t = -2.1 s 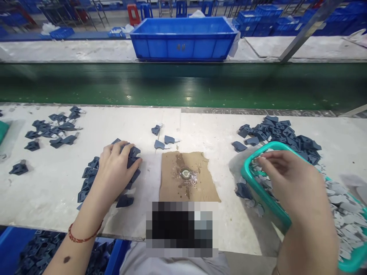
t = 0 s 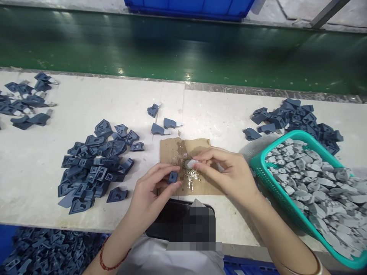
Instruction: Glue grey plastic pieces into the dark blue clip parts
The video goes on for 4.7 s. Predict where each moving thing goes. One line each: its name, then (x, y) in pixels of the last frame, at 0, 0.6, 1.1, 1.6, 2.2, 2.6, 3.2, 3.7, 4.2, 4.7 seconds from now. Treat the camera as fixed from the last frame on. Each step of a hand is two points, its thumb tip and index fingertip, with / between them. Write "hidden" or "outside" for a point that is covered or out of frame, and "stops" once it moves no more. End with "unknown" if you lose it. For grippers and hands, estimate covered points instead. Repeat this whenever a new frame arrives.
dark blue clip part: (173, 177) (174, 180) (173, 181) (174, 182) (175, 162) (167, 150) (158, 135) stops
grey plastic piece: (192, 163) (182, 177) (179, 179) (182, 181) (188, 156) hidden hidden hidden hidden hidden
dark blue clip part: hidden hidden hidden hidden hidden hidden hidden (131, 143) (167, 168) (167, 168)
grey plastic piece: hidden hidden hidden hidden hidden hidden (286, 143) (211, 151) (204, 157) (197, 158)
dark blue clip with grey insert: (170, 123) (170, 123) (170, 123) (170, 123) (170, 123) (172, 120) (182, 115) stops
left hand: (177, 181)/(182, 170) (182, 183)/(182, 177) (181, 182)/(183, 178) (177, 184)/(183, 179) (178, 167)/(186, 155) (174, 133)/(169, 109) (161, 127)/(150, 105) (138, 145)/(141, 136) (171, 169)/(172, 160) (172, 170)/(169, 161)
right hand: (192, 164)/(193, 166) (183, 175)/(186, 181) (179, 178)/(181, 186) (182, 176)/(192, 190) (234, 164)/(236, 183) (271, 157)/(262, 154) (281, 146)/(275, 144) (211, 150)/(202, 146) (205, 155)/(199, 154) (197, 158)/(195, 158)

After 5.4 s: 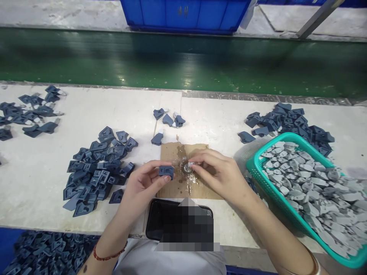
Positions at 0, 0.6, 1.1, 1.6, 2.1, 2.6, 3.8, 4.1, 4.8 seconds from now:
dark blue clip part: (157, 140) (157, 140) (157, 140) (157, 140) (157, 140) (157, 140) (173, 132) stops
dark blue clip part: (166, 172) (165, 171) (168, 175) (172, 178) (174, 181) (176, 183) (163, 139) (160, 130) (160, 130)
grey plastic piece: (190, 165) (195, 161) (188, 171) (182, 175) (183, 175) (185, 179) hidden hidden hidden
dark blue clip part: hidden hidden hidden hidden hidden hidden (131, 144) (130, 144) (166, 169)
grey plastic piece: hidden hidden hidden hidden hidden hidden hidden (262, 157) (200, 157)
left hand: (171, 174)/(172, 167) (169, 172)/(167, 166) (174, 177)/(174, 172) (178, 179)/(178, 173) (181, 184)/(181, 179) (183, 183)/(181, 194) (175, 135)/(169, 111) (134, 146)/(131, 140) (172, 174)/(172, 158)
right hand: (194, 165)/(189, 167) (198, 162)/(193, 162) (190, 170)/(196, 171) (183, 174)/(187, 177) (184, 172)/(188, 178) (185, 176)/(196, 191) (272, 167)/(265, 164) (267, 152)/(254, 148) (200, 155)/(193, 152)

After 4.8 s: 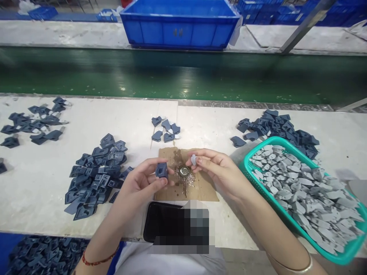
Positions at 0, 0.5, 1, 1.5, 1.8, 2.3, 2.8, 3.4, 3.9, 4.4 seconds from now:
dark blue clip part: (162, 170) (164, 173) (164, 175) (163, 177) (162, 177) (167, 180) (168, 182) (172, 190) (174, 193) (181, 203)
grey plastic piece: (193, 160) (187, 169) (182, 168) (190, 164) (186, 164) (179, 177) (177, 179) (181, 184) (185, 187) (187, 191)
left hand: (167, 176)/(168, 161) (171, 179)/(169, 168) (171, 182)/(166, 171) (169, 181)/(162, 173) (169, 181)/(161, 174) (175, 184)/(175, 178) (177, 186)/(177, 179) (177, 192)/(177, 199) (185, 193)/(185, 206) (187, 195)/(178, 217)
right hand: (193, 158)/(187, 155) (187, 164)/(192, 173) (183, 165)/(187, 172) (188, 157)/(191, 165) (187, 160)/(186, 164) (177, 171)/(178, 178) (175, 174)/(176, 183) (179, 174)/(191, 191) (183, 174)/(190, 197) (188, 176)/(196, 201)

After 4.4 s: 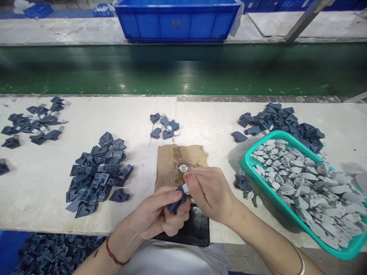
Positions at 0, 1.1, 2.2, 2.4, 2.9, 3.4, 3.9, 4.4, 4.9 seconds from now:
dark blue clip part: (177, 201) (147, 126) stops
dark blue clip part: hidden (120, 146) (159, 172) (159, 174) (160, 179) (160, 180) (163, 182) (165, 183) (167, 185)
grey plastic piece: hidden hidden (190, 163) (186, 166) (191, 164) (191, 163) (188, 171) (186, 183) (183, 182)
left hand: (185, 192)/(176, 215) (130, 145)/(123, 135) (159, 171)/(160, 167) (163, 175)/(164, 166) (168, 181)/(164, 173) (167, 183)/(163, 176) (163, 182)/(163, 177) (169, 188)/(162, 182) (171, 190)/(164, 185)
right hand: (186, 173)/(195, 199) (261, 161)/(255, 159) (189, 162)/(180, 161) (188, 165)/(181, 167) (191, 163)/(185, 165) (191, 163)/(187, 165) (186, 173)/(184, 169) (183, 183)/(186, 180) (180, 181)/(184, 183)

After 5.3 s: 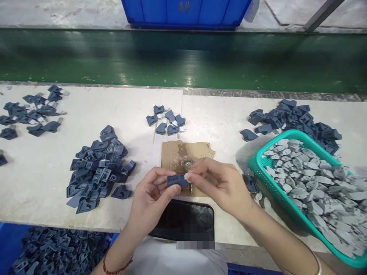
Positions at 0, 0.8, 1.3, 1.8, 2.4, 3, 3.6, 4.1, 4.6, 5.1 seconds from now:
dark blue clip part: (177, 180) (182, 187) (192, 199) (190, 194) (152, 145) (143, 131) stops
grey plastic piece: (187, 176) (190, 183) (195, 185) (194, 182) (169, 151) (146, 123) stops
dark blue clip part: hidden hidden hidden hidden hidden (103, 133) (112, 131) (126, 141) (165, 173) (172, 177)
grey plastic piece: hidden hidden hidden hidden hidden hidden hidden (264, 143) (197, 154) (194, 159)
left hand: (179, 183)/(175, 177) (185, 186)/(193, 189) (194, 182)/(204, 204) (194, 184)/(191, 200) (158, 150)/(157, 150) (116, 136)/(109, 123) (118, 133)/(117, 131) (128, 137)/(129, 139) (170, 178)/(170, 166) (177, 181)/(175, 174)
right hand: (188, 175)/(191, 182) (190, 175)/(195, 192) (198, 173)/(205, 196) (201, 170)/(205, 191) (278, 147)/(272, 156) (272, 157)/(262, 154) (272, 153)/(262, 153) (268, 140)/(261, 142) (195, 153)/(190, 154) (194, 158)/(191, 158)

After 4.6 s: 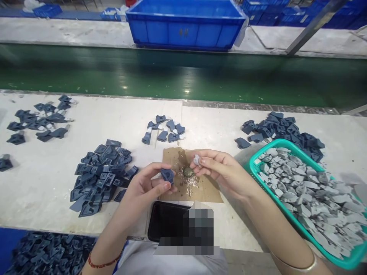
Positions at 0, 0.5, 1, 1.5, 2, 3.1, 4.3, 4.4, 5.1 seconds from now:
dark blue clip part: (167, 176) (173, 181) (176, 182) (172, 182) (168, 179) (169, 181) (174, 187) (174, 186) (169, 185)
grey plastic piece: (196, 160) (194, 164) (189, 169) (192, 166) (189, 172) (179, 178) (184, 182) (184, 182) (182, 186)
left hand: (172, 181)/(171, 171) (178, 185)/(176, 179) (177, 186)/(178, 180) (176, 184)/(175, 178) (170, 179)/(171, 173) (176, 178)/(172, 177) (180, 187)/(183, 192) (180, 186)/(184, 188) (176, 186)/(177, 180)
right hand: (195, 159)/(190, 159) (193, 164)/(191, 164) (192, 169)/(186, 169) (191, 165)/(194, 167) (190, 175)/(186, 170) (189, 184)/(178, 188) (185, 184)/(192, 196) (185, 183)/(190, 194) (185, 191)/(182, 185)

